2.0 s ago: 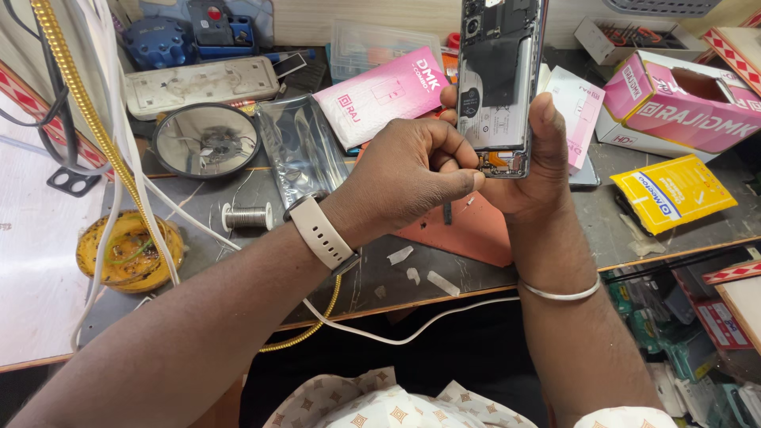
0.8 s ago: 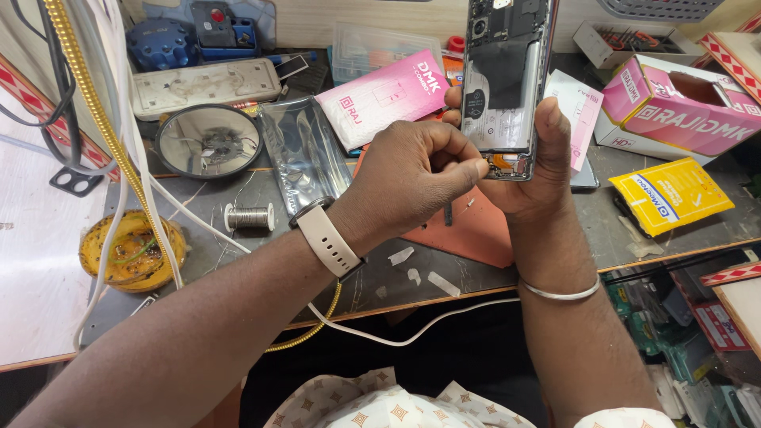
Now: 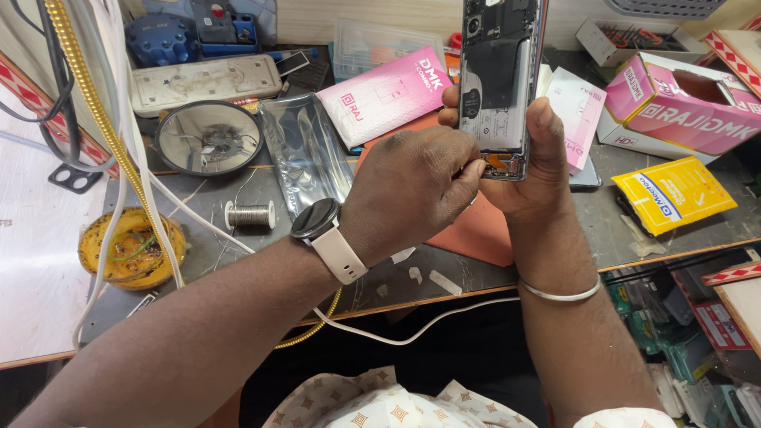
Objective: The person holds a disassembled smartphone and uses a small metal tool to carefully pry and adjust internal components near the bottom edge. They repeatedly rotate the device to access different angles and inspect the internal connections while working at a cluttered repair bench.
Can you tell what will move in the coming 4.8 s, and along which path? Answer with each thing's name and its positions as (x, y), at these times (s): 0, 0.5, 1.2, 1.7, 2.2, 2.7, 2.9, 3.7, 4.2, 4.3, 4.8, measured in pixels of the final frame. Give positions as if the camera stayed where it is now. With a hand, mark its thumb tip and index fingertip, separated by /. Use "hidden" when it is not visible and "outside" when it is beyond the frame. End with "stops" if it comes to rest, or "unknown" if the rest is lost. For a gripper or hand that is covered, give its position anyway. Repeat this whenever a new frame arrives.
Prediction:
disassembled smartphone: (498, 81) (504, 81) (505, 83) (503, 85) (513, 81) (518, 83) (497, 88) (479, 85) (480, 82) (487, 80) (487, 80)
left hand: (482, 166)/(468, 170) (481, 155)/(471, 162) (484, 182)/(479, 175) (479, 183)/(474, 178) (483, 168)/(468, 160) (507, 183)/(491, 164) (505, 168)/(490, 160) (482, 168)/(484, 152) (475, 156)/(487, 131) (479, 156)/(479, 142) (487, 175)/(474, 166)
right hand: (555, 106)/(475, 88) (563, 106)/(481, 82) (551, 110)/(482, 87) (546, 118)/(478, 88) (570, 104)/(492, 83) (594, 99)/(487, 84) (558, 109)/(470, 95) (530, 116)/(458, 104) (537, 109)/(456, 98) (544, 104)/(462, 91) (541, 105)/(463, 97)

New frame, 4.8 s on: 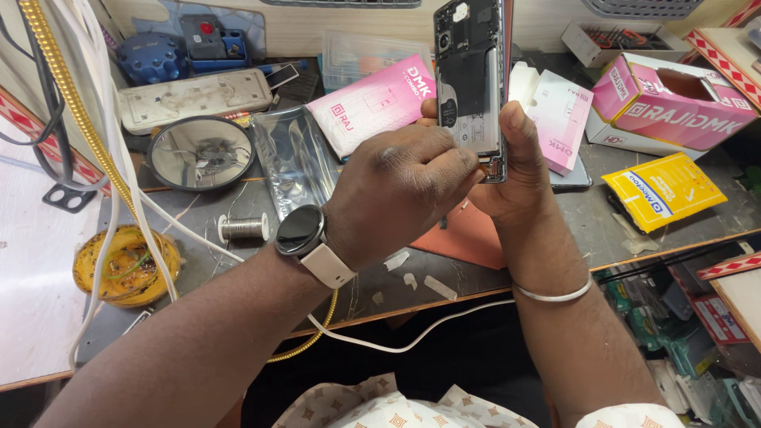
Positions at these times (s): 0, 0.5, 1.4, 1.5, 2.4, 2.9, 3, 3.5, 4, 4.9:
disassembled smartphone: (471, 88) (474, 85) (483, 86) (481, 87) (484, 88) (484, 89) (487, 87) (480, 90) stops
left hand: (473, 181)/(460, 173) (451, 171)/(461, 160) (459, 174)/(458, 168) (461, 175)/(459, 169) (481, 181)/(460, 181) (472, 150)/(451, 171) (481, 170)/(450, 163) (472, 167)/(454, 144) (470, 167)/(458, 153) (487, 201)/(478, 166)
right hand: (523, 111)/(449, 105) (526, 106)/(447, 92) (525, 112)/(462, 85) (521, 112)/(461, 85) (520, 117)/(464, 93) (518, 116)/(463, 91) (523, 113)/(465, 88) (516, 118)/(459, 95) (511, 117)/(458, 100) (511, 118)/(451, 78)

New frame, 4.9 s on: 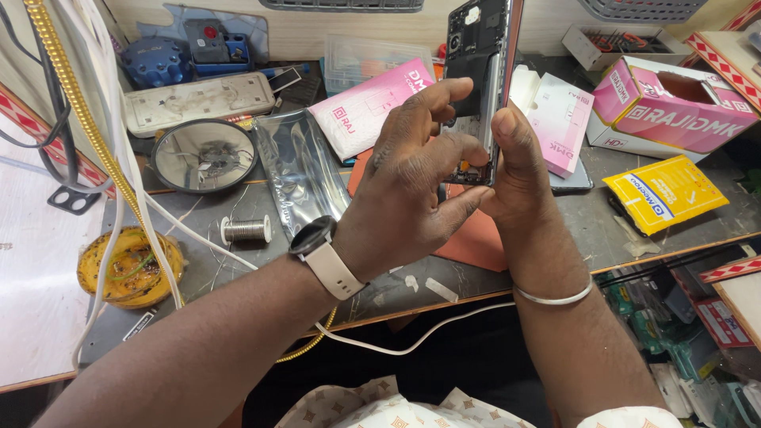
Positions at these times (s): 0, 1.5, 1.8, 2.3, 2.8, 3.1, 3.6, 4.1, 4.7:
disassembled smartphone: (476, 92) (458, 103) (457, 102) (461, 101) (458, 104) (456, 105) (456, 105) (457, 106) (516, 74)
left hand: (487, 202)/(478, 166) (480, 209)/(464, 181) (478, 208)/(464, 182) (482, 211)/(467, 185) (482, 216)/(463, 185) (483, 217)/(465, 186) (481, 219)/(465, 187) (479, 216)/(461, 187) (478, 187)/(469, 163)
right hand: (511, 119)/(450, 80) (496, 137)/(442, 99) (499, 131)/(440, 107) (498, 130)/(443, 106) (496, 134)/(441, 105) (497, 134)/(437, 110) (499, 127)/(445, 116) (504, 127)/(437, 113) (516, 106)/(504, 68)

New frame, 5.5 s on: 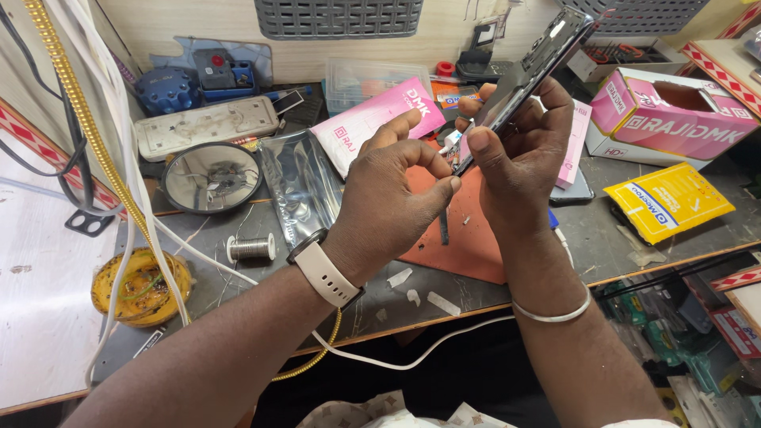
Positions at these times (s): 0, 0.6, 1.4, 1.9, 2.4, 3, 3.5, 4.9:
disassembled smartphone: (517, 90) (499, 102) (495, 105) (492, 108) (487, 112) (488, 114) (492, 111) (501, 108)
left hand: (458, 187)/(444, 175) (460, 182)/(452, 163) (457, 198)/(453, 184) (454, 196)/(455, 188) (450, 198)/(445, 193) (450, 197)/(448, 189) (455, 193)/(450, 189) (461, 184)/(455, 183)
right hand: (480, 135)/(525, 81) (546, 107)/(477, 102) (521, 127)/(474, 99) (520, 131)/(468, 103) (507, 139)/(471, 97) (499, 147)/(477, 95) (509, 143)/(480, 96) (527, 136)/(471, 107)

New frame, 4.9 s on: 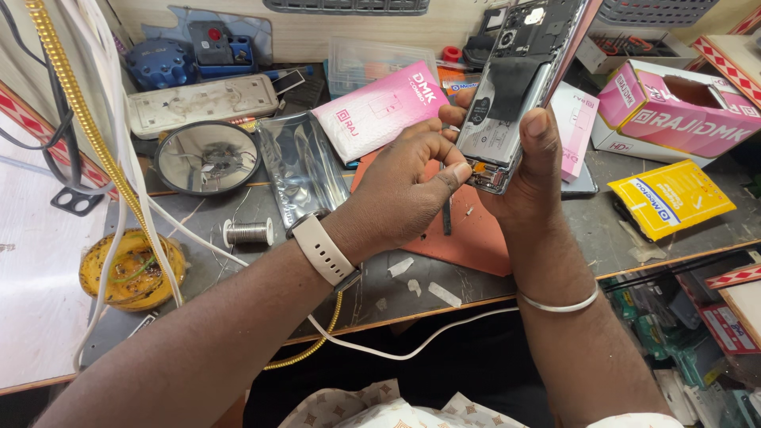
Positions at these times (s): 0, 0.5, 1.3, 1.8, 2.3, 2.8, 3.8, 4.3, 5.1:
disassembled smartphone: (516, 93) (517, 92) (510, 95) (514, 93) (510, 94) (501, 99) (501, 97) (507, 93) (509, 88)
left hand: (468, 171)/(462, 171) (488, 194)/(470, 168) (466, 183)/(470, 180) (471, 192)/(475, 165) (482, 206)/(468, 178) (480, 221)/(468, 187) (482, 214)/(470, 188) (486, 207)/(483, 181) (490, 208)/(485, 179)
right hand: (543, 123)/(483, 91) (545, 116)/(486, 98) (528, 125)/(487, 85) (542, 115)/(484, 96) (547, 117)/(480, 91) (545, 121)/(472, 101) (545, 121)/(469, 103) (549, 111)/(474, 88) (540, 110)/(474, 84)

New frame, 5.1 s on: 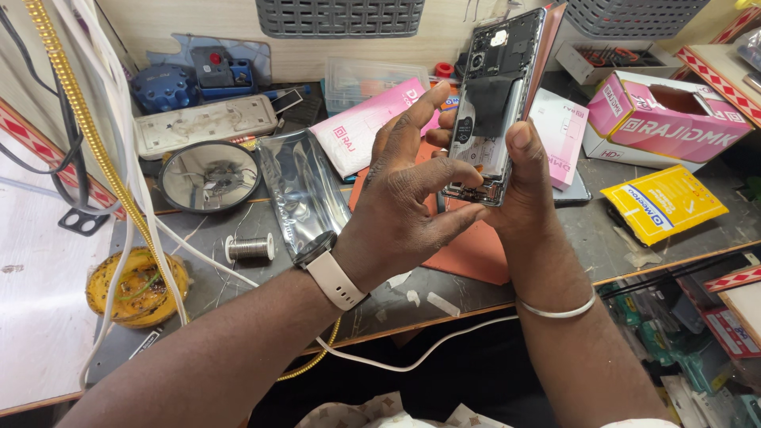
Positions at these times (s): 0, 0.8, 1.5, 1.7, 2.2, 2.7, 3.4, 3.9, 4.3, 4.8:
disassembled smartphone: (495, 106) (478, 117) (481, 116) (482, 116) (481, 113) (473, 117) (478, 116) (479, 115) (484, 118) (473, 131)
left hand: (482, 220)/(476, 192) (480, 230)/(460, 195) (483, 223)/(467, 185) (484, 224)/(466, 189) (485, 218)/(480, 192) (481, 225)/(474, 191) (478, 220)/(483, 187) (482, 218)/(474, 188) (482, 216)/(479, 189) (453, 149)/(401, 109)
right hand: (524, 126)/(462, 103) (518, 136)/(458, 116) (533, 120)/(463, 108) (527, 122)/(463, 109) (522, 121)/(459, 110) (513, 124)/(459, 109) (516, 113)/(459, 106) (520, 117)/(475, 111) (530, 120)/(472, 111) (530, 110)/(454, 109)

